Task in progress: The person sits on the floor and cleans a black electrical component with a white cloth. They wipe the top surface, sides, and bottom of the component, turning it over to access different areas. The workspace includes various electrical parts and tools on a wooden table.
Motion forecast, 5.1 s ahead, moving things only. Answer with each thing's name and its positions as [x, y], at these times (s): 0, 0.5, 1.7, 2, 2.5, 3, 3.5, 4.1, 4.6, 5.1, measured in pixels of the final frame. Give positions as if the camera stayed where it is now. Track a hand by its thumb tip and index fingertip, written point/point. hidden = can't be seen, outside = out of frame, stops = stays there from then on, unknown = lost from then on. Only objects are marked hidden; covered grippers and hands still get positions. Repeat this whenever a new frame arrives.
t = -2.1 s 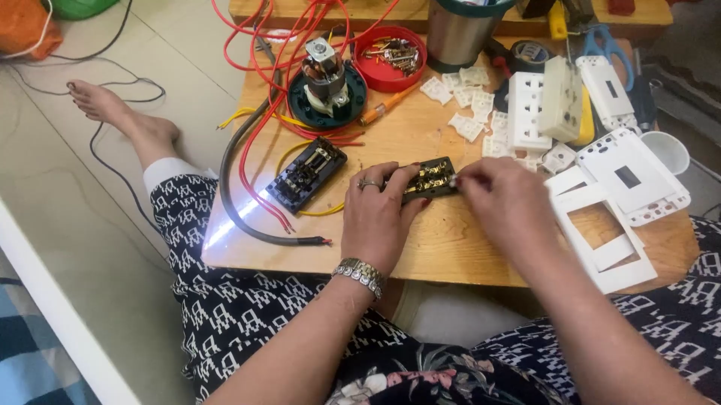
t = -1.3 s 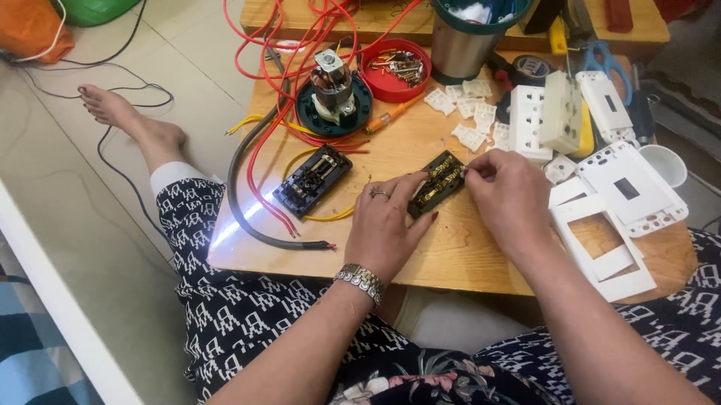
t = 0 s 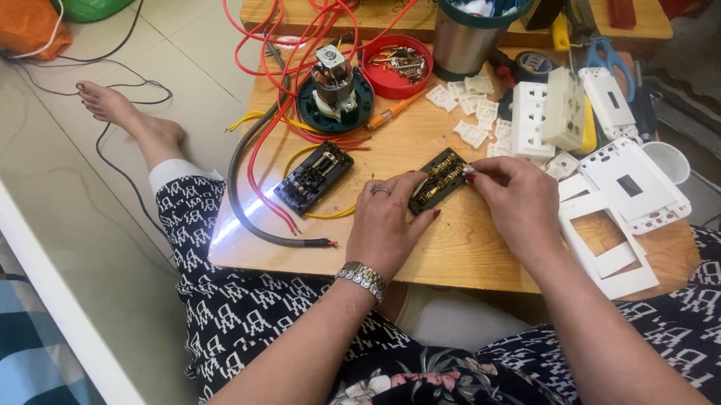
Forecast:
small white cloth wad: [469, 170] [451, 187] [450, 180] [463, 176] [455, 180] [461, 173] [451, 179] [447, 178] [455, 178] [459, 177]
right hand: [477, 179]/[473, 168] [457, 192]/[456, 184] [457, 190]/[459, 186] [470, 178]/[474, 169] [467, 190]/[464, 177] [470, 182]/[471, 177] [461, 189]/[459, 182] [452, 185]/[452, 172] [470, 189]/[465, 176] [472, 187]/[472, 171]

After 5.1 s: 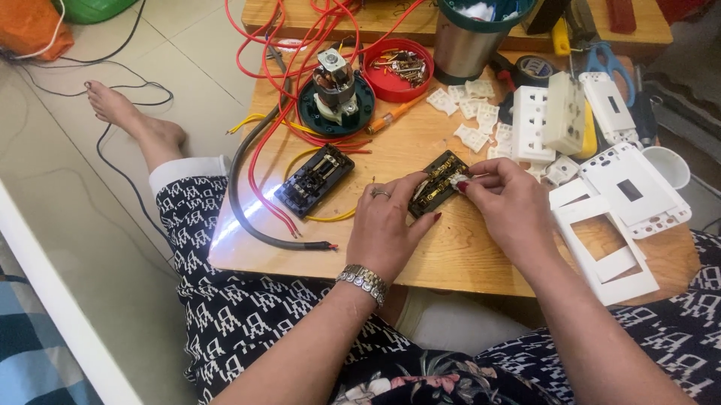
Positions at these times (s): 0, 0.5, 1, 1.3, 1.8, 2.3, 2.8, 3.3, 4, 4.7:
small white cloth wad: [458, 181] [454, 181] [460, 183] [460, 187] [464, 188] [452, 204] [458, 205] [462, 200] [458, 205] [454, 204]
right hand: [471, 191]/[472, 175] [464, 189]/[462, 182] [471, 189]/[465, 181] [471, 196]/[472, 187] [477, 196]/[472, 188] [462, 218]/[461, 210] [470, 215]/[469, 212] [464, 213]/[477, 191] [465, 215]/[468, 206] [462, 207]/[465, 200]

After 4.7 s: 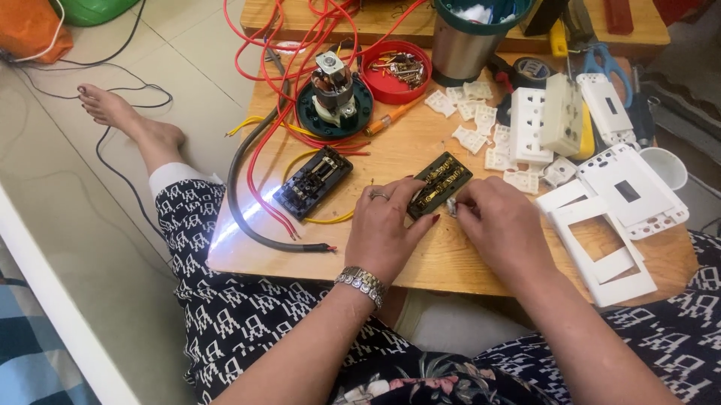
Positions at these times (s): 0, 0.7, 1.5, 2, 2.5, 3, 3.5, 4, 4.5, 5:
small white cloth wad: [452, 205] [451, 203] [458, 207] [464, 198] [463, 180] [448, 191] [450, 188] [453, 186] [452, 187] [453, 191]
right hand: [460, 208]/[462, 200] [461, 208]/[462, 203] [473, 207]/[467, 200] [469, 207]/[475, 199] [467, 187]/[467, 180] [454, 194]/[454, 189] [456, 193]/[453, 186] [462, 187]/[458, 183] [460, 191]/[457, 185] [458, 196]/[458, 193]

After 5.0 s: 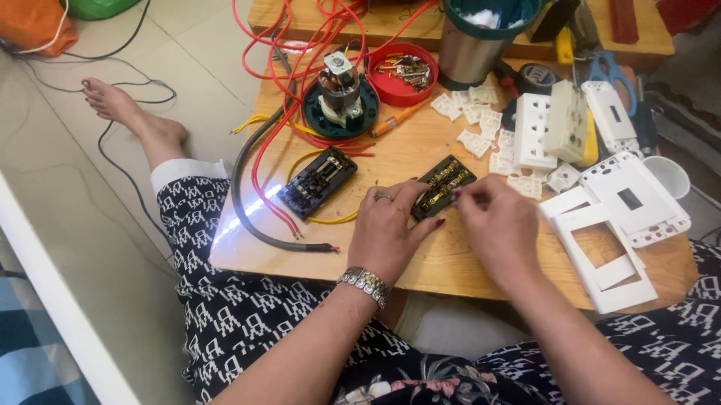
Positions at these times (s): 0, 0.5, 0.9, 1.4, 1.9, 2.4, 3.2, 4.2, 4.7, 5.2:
small white cloth wad: [456, 195] [437, 206] [437, 201] [437, 202] [437, 199] [441, 205] [446, 205] [432, 215] stops
left hand: [439, 223]/[428, 186] [436, 222]/[422, 171] [433, 226]/[422, 170] [435, 224]/[424, 169] [437, 224]/[426, 171] [438, 224]/[425, 172] [439, 229]/[426, 171] [436, 231]/[426, 172] [437, 228]/[429, 172] [429, 228]/[419, 169]
right hand: [461, 199]/[461, 196] [446, 210]/[443, 205] [449, 202]/[441, 195] [449, 204]/[445, 195] [448, 202]/[444, 194] [453, 204]/[449, 196] [454, 208]/[451, 201] [446, 218]/[439, 213] [441, 219]/[437, 214] [436, 216]/[435, 210]

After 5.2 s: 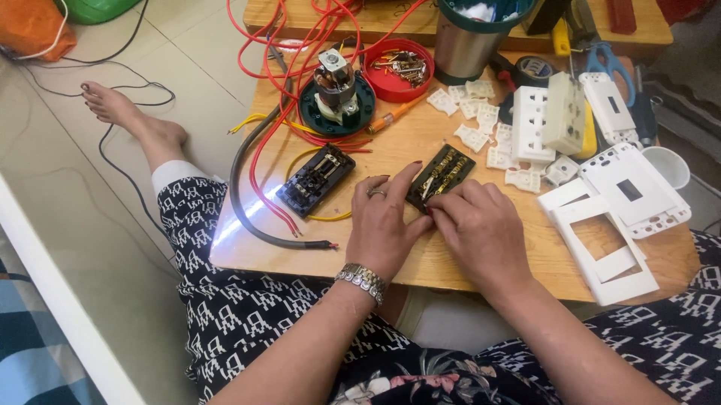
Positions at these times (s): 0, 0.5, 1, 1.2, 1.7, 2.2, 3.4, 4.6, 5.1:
black socket component with brass contacts: [440, 178] [454, 168] [453, 166] [457, 161] [450, 183] [441, 187] stops
small white cloth wad: [427, 207] [468, 194] [465, 193] [469, 185] [483, 179] [474, 179] [477, 180] [473, 179] [473, 170]
left hand: [428, 223]/[417, 164] [441, 230]/[440, 181] [453, 218]/[450, 157] [456, 217]/[450, 167] [458, 214]/[458, 152] [451, 209]/[446, 168] stops
right hand: [435, 211]/[433, 205] [477, 204]/[480, 191] [472, 200]/[478, 196] [475, 192]/[480, 188] [489, 188]/[489, 172] [488, 183]/[479, 172] [484, 188]/[485, 185] [479, 188]/[479, 182] [477, 179]/[478, 167]

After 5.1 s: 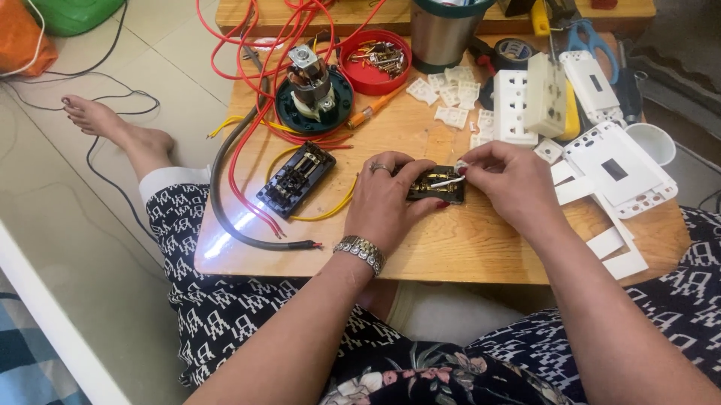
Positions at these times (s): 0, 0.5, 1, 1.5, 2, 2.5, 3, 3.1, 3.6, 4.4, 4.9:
small white cloth wad: [461, 165] [460, 188] [461, 192] [464, 182] [464, 182] [470, 182] [446, 188] [443, 188] [469, 185] [429, 209] [432, 203]
left hand: [439, 203]/[432, 166] [440, 205]/[431, 167] [441, 204]/[430, 167] [442, 206]/[431, 167] [440, 205]/[430, 166] [435, 212]/[430, 159] [429, 213]/[422, 165] [429, 214]/[422, 165] [428, 215]/[420, 167] [432, 216]/[421, 166] [430, 221]/[420, 164]
right hand: [465, 175]/[465, 163] [466, 193]/[469, 187] [473, 199]/[471, 194] [474, 190]/[470, 183] [475, 190]/[472, 182] [478, 188]/[480, 185] [454, 197]/[455, 194] [454, 193]/[453, 191] [482, 192]/[482, 187] [438, 214]/[431, 207] [447, 206]/[439, 197]

